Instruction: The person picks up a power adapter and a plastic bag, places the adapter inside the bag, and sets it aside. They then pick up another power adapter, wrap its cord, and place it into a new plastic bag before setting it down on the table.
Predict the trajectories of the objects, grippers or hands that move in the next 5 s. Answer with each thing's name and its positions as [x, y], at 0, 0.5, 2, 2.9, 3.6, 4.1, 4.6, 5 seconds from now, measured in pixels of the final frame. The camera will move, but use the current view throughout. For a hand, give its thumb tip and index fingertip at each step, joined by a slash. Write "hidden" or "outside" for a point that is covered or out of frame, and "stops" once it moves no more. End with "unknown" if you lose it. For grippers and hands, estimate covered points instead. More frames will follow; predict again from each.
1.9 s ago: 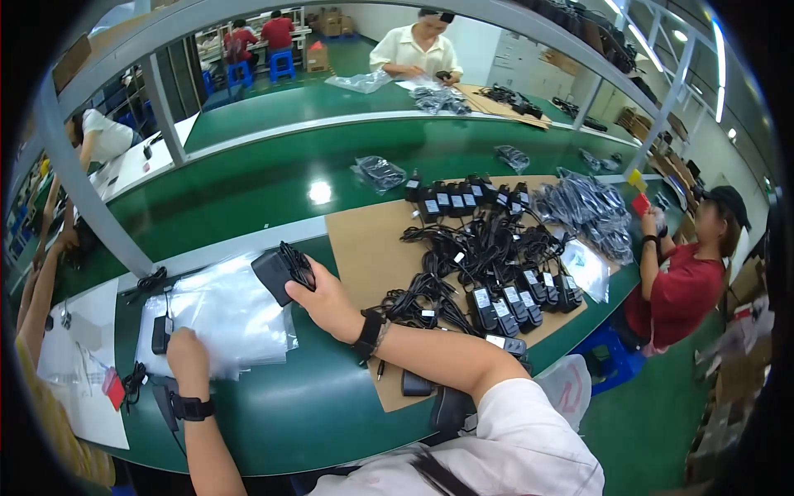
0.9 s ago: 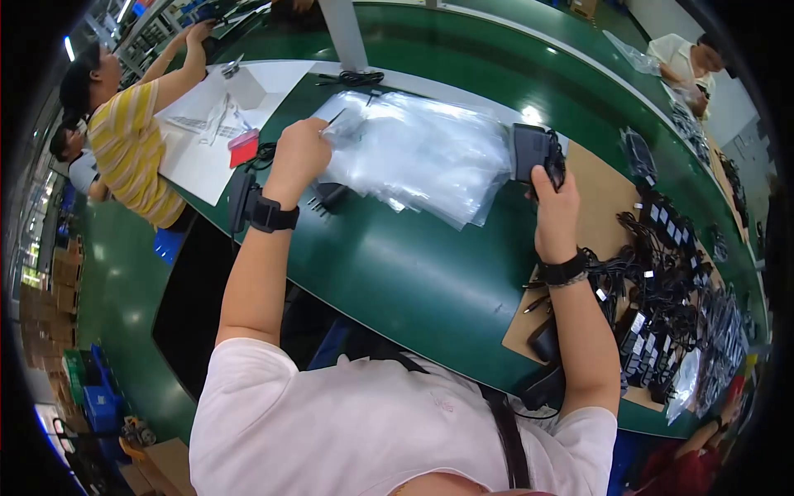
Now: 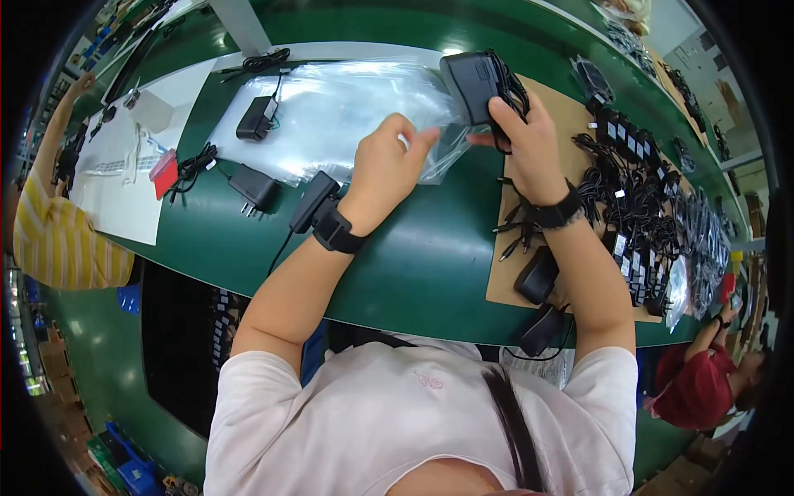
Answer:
black power adapter with bundled cord: [476, 87] [436, 120] [427, 73] [405, 99] [419, 79] [390, 103] [397, 107] [366, 97]
clear plastic bag: [416, 124] [419, 84] [409, 49] [439, 104] [442, 91] [419, 118] [421, 123] [414, 108]
left hand: [435, 135]/[409, 146] [447, 135]/[432, 134] [473, 107]/[467, 99] [397, 41]/[392, 61] [370, 63]/[374, 73] [404, 107]/[414, 101] [425, 135]/[428, 105] [403, 119]/[403, 96]
right hand: [498, 97]/[493, 86] [442, 154]/[444, 114] [454, 107]/[443, 92] [425, 121]/[441, 53] [436, 104]/[441, 62] [421, 117]/[417, 87] [429, 114]/[420, 80] [450, 107]/[445, 100]

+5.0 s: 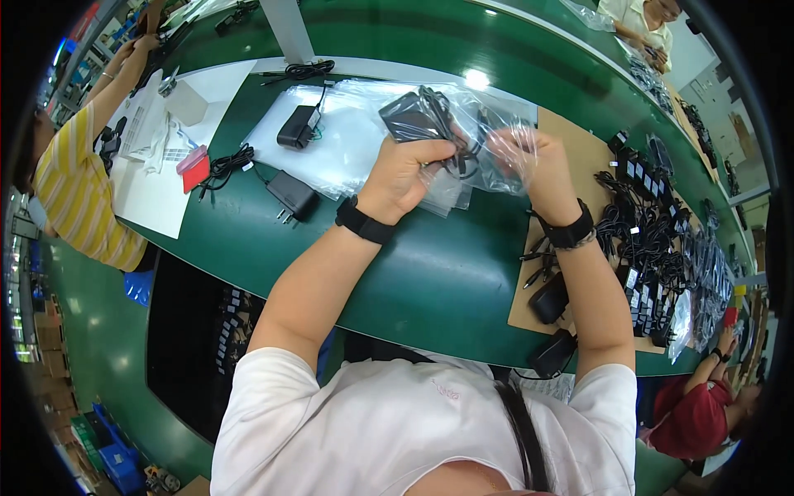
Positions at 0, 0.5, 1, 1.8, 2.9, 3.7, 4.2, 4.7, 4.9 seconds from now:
black power adapter with bundled cord: [417, 122] [440, 128] [406, 115] [447, 130] [425, 150] [494, 42] [516, 67] [559, 127] [559, 127]
clear plastic bag: [457, 136] [462, 144] [427, 121] [480, 109] [430, 144] [494, 42] [516, 67] [559, 127] [559, 127]
left hand: [450, 147]/[451, 125] [468, 163]/[472, 135] [449, 140]/[443, 112] [477, 152]/[475, 117] [414, 114]/[406, 136] [397, 102]/[388, 97] [167, 416]/[54, 267] unknown
right hand: [493, 140]/[487, 132] [480, 144]/[487, 137] [474, 144]/[468, 122] [499, 109]/[483, 110] [464, 130]/[447, 117] [520, 70]/[518, 54] [601, 138]/[588, 116] [617, 164]/[608, 137] [621, 159]/[612, 134]

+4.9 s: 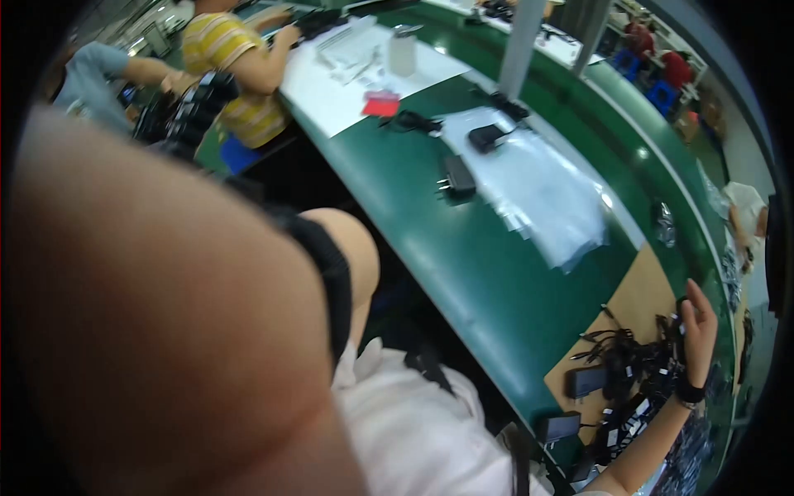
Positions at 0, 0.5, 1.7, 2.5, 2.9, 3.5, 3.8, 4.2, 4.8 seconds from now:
black power adapter with bundled cord: hidden hidden hidden [581, 200] [575, 234] [576, 243] [578, 237] [576, 255] [582, 247]
right hand: [687, 301]/[690, 281] [661, 333]/[670, 317] unknown

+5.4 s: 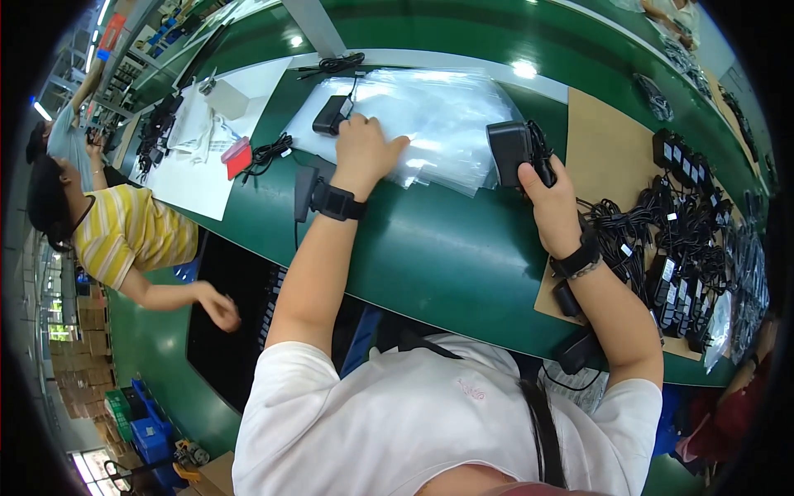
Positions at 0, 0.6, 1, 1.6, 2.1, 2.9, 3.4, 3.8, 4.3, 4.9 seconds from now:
black power adapter with bundled cord: [515, 153] [517, 163] [517, 159] [523, 138] [494, 146] [490, 112] [454, 127] [447, 132] [437, 122] [478, 142]
clear plastic bag: [422, 130] [422, 130] [422, 130] [475, 175] [479, 134] [492, 109] [473, 144] [477, 139] [482, 108] [500, 113]
left hand: [393, 135]/[376, 129] [396, 128]/[383, 135] [413, 121]/[397, 128] [491, 161]/[479, 161] [520, 164]/[511, 162] [485, 91]/[455, 78] [485, 132]/[488, 123] [471, 139]/[473, 123] [459, 125]/[458, 108] [480, 129]/[471, 108]
right hand: [524, 161]/[523, 158] [530, 159]/[527, 151] [536, 164]/[532, 156] [534, 153]/[536, 141] [506, 167]/[513, 165] [504, 125]/[502, 104] [480, 152]/[487, 112] [503, 157]/[505, 101] [547, 100]/[558, 77] [515, 131]/[510, 118]

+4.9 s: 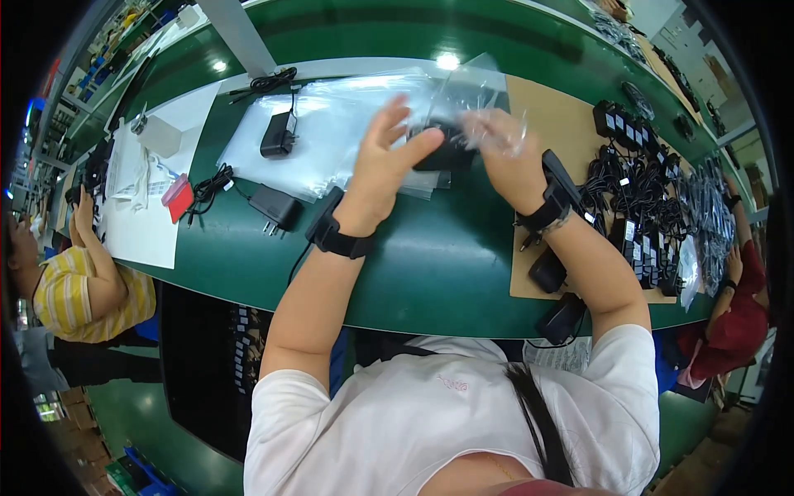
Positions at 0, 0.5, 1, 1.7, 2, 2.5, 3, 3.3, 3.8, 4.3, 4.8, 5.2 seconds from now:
black power adapter with bundled cord: [444, 145] [450, 166] [433, 159] [301, 71] [419, 46] [400, 149] stops
clear plastic bag: [469, 114] [438, 140] [446, 145] [311, 63] [428, 45] [400, 149] stops
left hand: [434, 130]/[419, 109] [432, 139]/[406, 161] [424, 127]/[427, 127] [355, 108]/[360, 105] [368, 121]/[364, 124] [386, 126]/[377, 135] [396, 122]/[389, 129] [398, 120]/[390, 127] [395, 121]/[388, 130] stops
right hand: [469, 127]/[461, 114] [460, 127]/[436, 149] [463, 147]/[442, 141] [457, 49]/[447, 51] [483, 42]/[477, 34] [502, 42]/[493, 34] [552, 48]/[541, 35] [576, 60]/[565, 45] [589, 78]/[578, 63] [592, 75]/[580, 61] [605, 76]/[592, 64] [602, 85]/[588, 72]

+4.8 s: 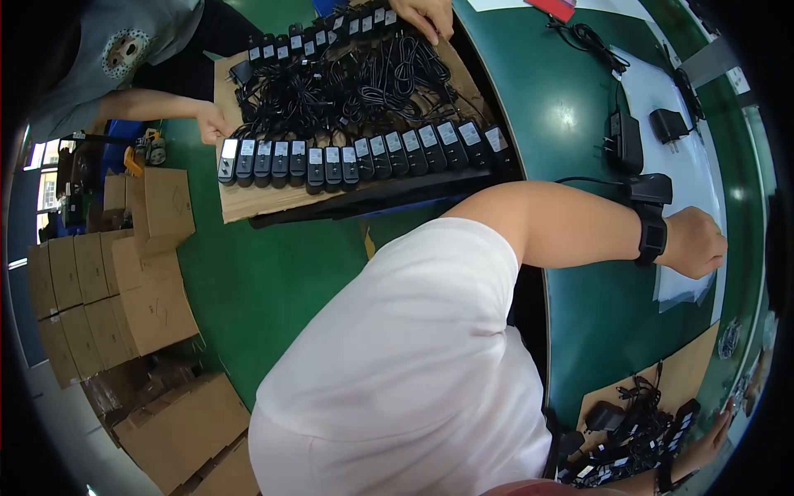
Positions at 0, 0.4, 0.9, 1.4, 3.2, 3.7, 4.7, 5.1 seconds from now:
black power adapter with bundled cord: hidden hidden hidden hidden hidden [724, 311] [700, 308] [701, 320]
left hand: [715, 261]/[707, 253] [715, 264]/[707, 256] [714, 273]/[706, 263] [728, 289]/[723, 280] unknown
right hand: [728, 415]/[733, 401] [724, 416]/[730, 401] [717, 425]/[724, 408] [712, 449]/[722, 436] [718, 402]/[737, 376] [729, 366]/[735, 334] [716, 332]/[722, 298] [721, 352]/[733, 309]

